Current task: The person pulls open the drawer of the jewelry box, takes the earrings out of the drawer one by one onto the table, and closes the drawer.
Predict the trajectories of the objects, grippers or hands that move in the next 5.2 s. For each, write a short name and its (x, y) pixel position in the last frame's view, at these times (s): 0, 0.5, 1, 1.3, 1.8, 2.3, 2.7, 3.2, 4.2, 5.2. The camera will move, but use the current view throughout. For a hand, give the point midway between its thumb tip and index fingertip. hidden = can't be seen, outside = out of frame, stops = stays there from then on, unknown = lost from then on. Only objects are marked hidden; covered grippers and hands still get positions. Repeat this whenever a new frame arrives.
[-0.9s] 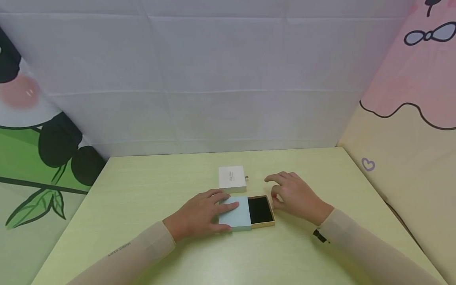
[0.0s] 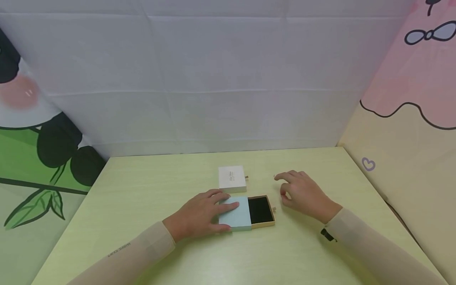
small earring: (282, 202) (287, 201) (293, 201) (294, 201) (295, 202) (295, 201) (294, 201) hidden hidden hidden
right hand: (278, 197) (284, 196) (289, 196) (290, 197) (292, 199) (292, 199) (291, 199) (288, 198) (273, 205) (270, 211)

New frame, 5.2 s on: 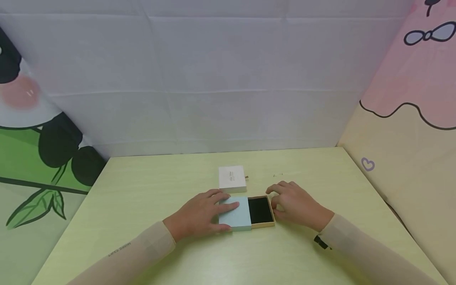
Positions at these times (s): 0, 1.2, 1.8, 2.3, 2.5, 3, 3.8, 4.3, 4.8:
jewelry box drawer with black lining: (261, 211) (259, 212) (258, 212) (256, 212) (255, 212) (254, 212) stops
right hand: (270, 211) (265, 211) (262, 210) (260, 211) (259, 211) (256, 211) (252, 211) stops

